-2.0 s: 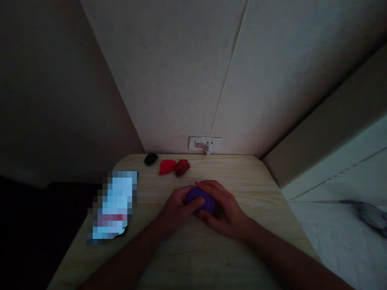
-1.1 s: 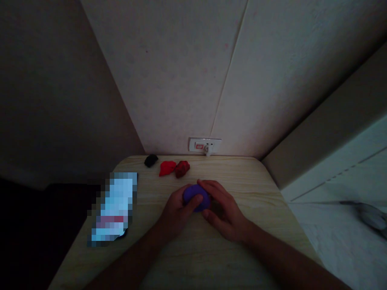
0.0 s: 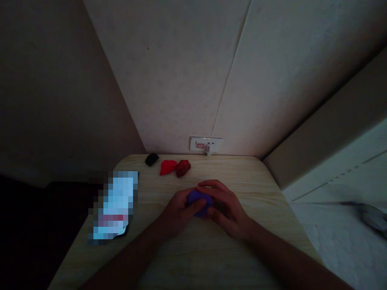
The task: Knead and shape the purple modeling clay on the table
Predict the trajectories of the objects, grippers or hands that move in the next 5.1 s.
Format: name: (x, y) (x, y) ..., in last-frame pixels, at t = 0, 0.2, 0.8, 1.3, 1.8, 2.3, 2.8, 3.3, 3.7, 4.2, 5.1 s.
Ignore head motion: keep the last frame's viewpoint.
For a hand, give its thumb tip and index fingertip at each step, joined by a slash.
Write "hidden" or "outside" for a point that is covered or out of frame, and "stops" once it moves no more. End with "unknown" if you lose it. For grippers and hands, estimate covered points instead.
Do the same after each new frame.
purple modeling clay: (200, 203) (200, 205) (200, 208) (200, 207) (200, 211) (201, 211) (201, 211) (200, 201) (200, 194) (199, 197) (198, 200)
left hand: (208, 201)/(208, 198) (209, 202)/(207, 203) (207, 201)/(208, 204) (209, 203)/(209, 201) (210, 205)/(211, 204) (210, 209)/(210, 210) (211, 208)/(213, 210) (208, 199)/(203, 196) (203, 192)/(200, 197) stops
right hand: (208, 212)/(197, 190) (209, 212)/(198, 190) (211, 216)/(197, 194) (210, 216)/(196, 195) (205, 225)/(193, 194) (206, 221)/(195, 192) (210, 216)/(194, 197) (209, 191)/(206, 189) (210, 190)/(209, 193) (209, 196)/(204, 184) (206, 205)/(200, 185)

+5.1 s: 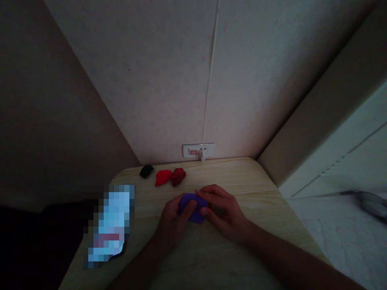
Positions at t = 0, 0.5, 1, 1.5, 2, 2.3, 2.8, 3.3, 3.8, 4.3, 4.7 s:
purple modeling clay: (193, 208) (198, 211) (197, 212) (191, 204) (198, 197) (200, 199) (200, 199) (203, 204) (202, 207) (194, 200) (198, 203)
left hand: (197, 199)/(196, 203) (202, 205)/(202, 208) (201, 206)/(202, 208) (192, 196)/(195, 196) (193, 196)/(199, 191) (195, 197)/(200, 190) (201, 202)/(199, 193) (198, 201)/(199, 195) (198, 202)/(201, 195) (190, 192)/(192, 190) (198, 201)/(197, 190)
right hand: (202, 213)/(194, 193) (201, 217)/(191, 200) (202, 219)/(192, 196) (194, 231)/(194, 186) (197, 215)/(202, 186) (199, 219)/(203, 179) (203, 205)/(203, 187) (203, 198)/(202, 195) (204, 195)/(204, 201) (199, 225)/(197, 184) (198, 227)/(199, 182)

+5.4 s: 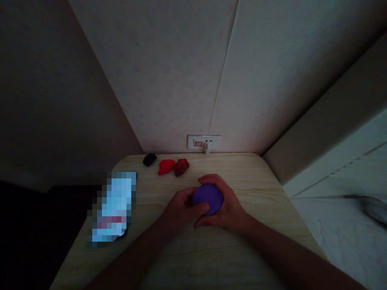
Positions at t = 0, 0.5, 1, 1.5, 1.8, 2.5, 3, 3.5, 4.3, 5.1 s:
purple modeling clay: (207, 199) (201, 197) (196, 195) (191, 190) (191, 190) (192, 193) (196, 197) (198, 199) (199, 202) (201, 205)
left hand: (211, 206)/(210, 198) (203, 197)/(202, 189) (199, 189)/(198, 185) (193, 184)/(192, 179) (194, 184)/(191, 180) (196, 186)/(195, 181) (202, 192)/(202, 190) (203, 195)/(204, 193) (206, 200)/(207, 194) (206, 202)/(206, 197)
right hand: (196, 230)/(201, 184) (199, 220)/(202, 181) (198, 222)/(197, 182) (201, 218)/(202, 176) (202, 218)/(200, 178) (204, 215)/(198, 179) (207, 210)/(197, 186) (208, 213)/(197, 187) (206, 220)/(194, 188) (204, 225)/(192, 190)

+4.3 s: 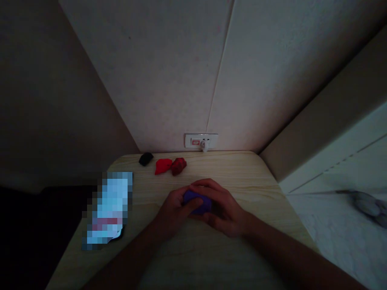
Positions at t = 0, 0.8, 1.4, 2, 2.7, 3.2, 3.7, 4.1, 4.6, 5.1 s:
purple modeling clay: (197, 201) (198, 205) (198, 199) (197, 198) (190, 192) (192, 194) (191, 192) (192, 194) (190, 194) (187, 196)
left hand: (204, 199)/(205, 193) (204, 202)/(204, 196) (202, 196)/(203, 190) (202, 196)/(201, 186) (195, 188)/(188, 178) (197, 189)/(192, 178) (196, 187)/(192, 178) (195, 187)/(193, 179) (195, 186)/(195, 180) (195, 185)/(192, 183)
right hand: (204, 220)/(191, 189) (202, 225)/(189, 191) (201, 221)/(197, 179) (202, 231)/(197, 178) (198, 220)/(199, 177) (198, 220)/(201, 175) (202, 217)/(199, 178) (199, 216)/(195, 178) (199, 217)/(195, 177) (199, 221)/(194, 179)

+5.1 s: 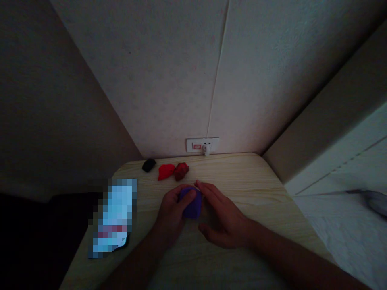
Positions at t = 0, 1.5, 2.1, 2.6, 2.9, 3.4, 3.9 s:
left hand: (197, 190)/(195, 188) (198, 192)/(195, 187) (198, 193)/(197, 191) stops

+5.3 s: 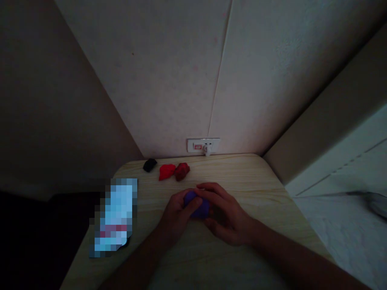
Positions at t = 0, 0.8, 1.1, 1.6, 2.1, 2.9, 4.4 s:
purple modeling clay: (197, 205) (199, 206) (199, 205) (199, 205) (200, 208) (204, 205) (204, 211)
left hand: (202, 198)/(204, 194) (206, 202)/(207, 200) (205, 201)/(206, 197) (207, 203)/(206, 197) (207, 205)/(208, 196) (209, 206)/(209, 199) (209, 205)/(209, 201)
right hand: (208, 223)/(196, 193) (211, 220)/(196, 195) (211, 220)/(197, 193) (210, 220)/(197, 193) (209, 221)/(196, 194) (209, 206)/(200, 197) (209, 220)/(197, 194)

